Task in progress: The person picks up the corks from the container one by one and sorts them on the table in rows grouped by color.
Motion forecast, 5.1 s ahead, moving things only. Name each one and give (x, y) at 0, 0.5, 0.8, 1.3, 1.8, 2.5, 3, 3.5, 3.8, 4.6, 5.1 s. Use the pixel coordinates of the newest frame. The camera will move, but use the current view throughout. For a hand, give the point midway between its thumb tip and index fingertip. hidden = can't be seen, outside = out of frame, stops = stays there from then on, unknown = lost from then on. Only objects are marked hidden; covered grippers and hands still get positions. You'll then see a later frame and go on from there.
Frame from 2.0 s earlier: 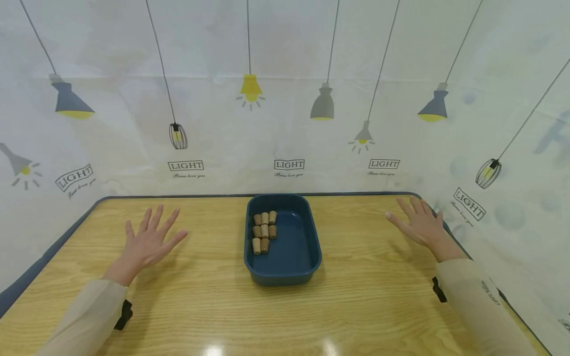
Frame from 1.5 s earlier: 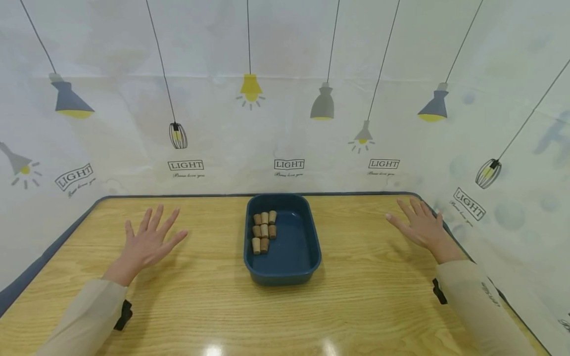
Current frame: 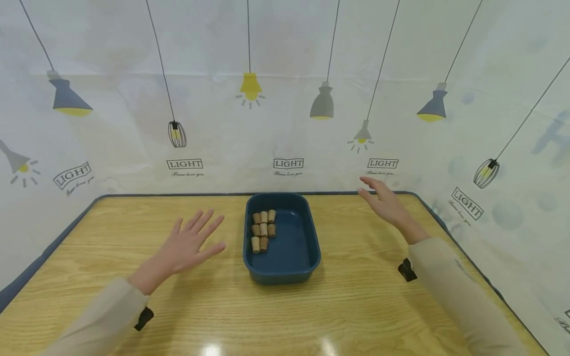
right hand: (356, 183) (327, 181) (309, 181) (285, 183) (276, 190) (275, 207) (274, 213) (270, 212) (273, 214) (276, 215) (277, 215)

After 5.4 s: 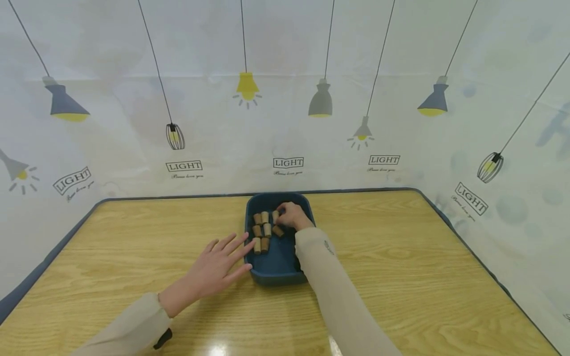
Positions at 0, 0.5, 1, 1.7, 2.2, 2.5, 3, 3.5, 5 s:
light tan cork: (276, 216) (273, 212) (277, 189) (302, 189) (319, 199) (322, 210) (323, 220) stops
right hand: (278, 215) (276, 209) (277, 190) (302, 189) (318, 197) (321, 208) (324, 216) (326, 216) (322, 203)

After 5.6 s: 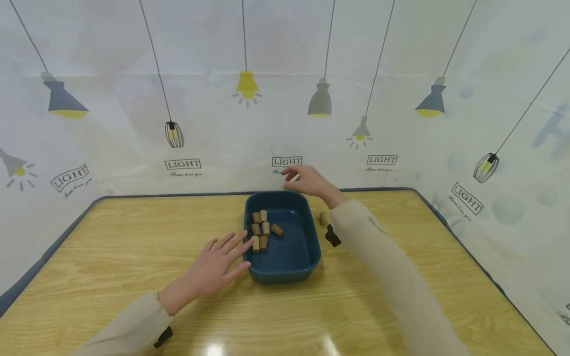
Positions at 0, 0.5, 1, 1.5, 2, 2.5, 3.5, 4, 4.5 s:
light tan cork: (264, 215) (264, 215) (264, 215) (264, 215) (263, 214) (264, 217) (268, 218) (267, 203) (283, 191)
right hand: (283, 181) (260, 192) (261, 204) (264, 210) (263, 212) (264, 217) (268, 216) (266, 202) (281, 192)

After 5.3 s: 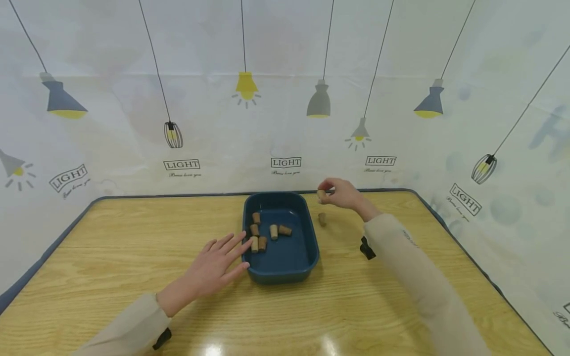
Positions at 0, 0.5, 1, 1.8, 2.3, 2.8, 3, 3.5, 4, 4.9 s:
light tan cork: (321, 195) (334, 206) (336, 215) stops
right hand: (318, 195) (331, 204) (334, 212) (335, 212) (330, 201) (302, 194) (290, 193) (268, 196) (269, 215) (274, 228)

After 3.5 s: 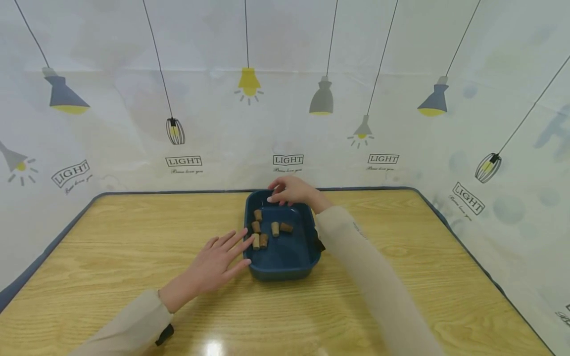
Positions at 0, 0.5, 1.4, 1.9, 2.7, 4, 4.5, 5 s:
light tan cork: (275, 228) (275, 228) (275, 228) (274, 227) (264, 228) (269, 209) (285, 206) (312, 201)
right hand: (270, 194) (271, 213) (276, 226) (276, 225) (268, 226) (271, 209) (286, 206) (311, 202)

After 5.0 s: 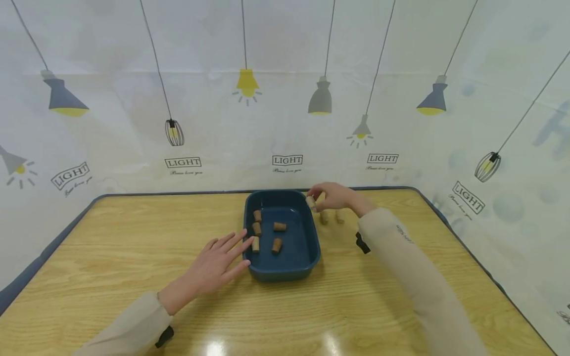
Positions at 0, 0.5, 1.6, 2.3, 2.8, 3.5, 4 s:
light tan cork: (311, 202) (339, 208) (358, 213) stops
right hand: (310, 202) (338, 206) (355, 213) (355, 210) (345, 194) (286, 189) (262, 215)

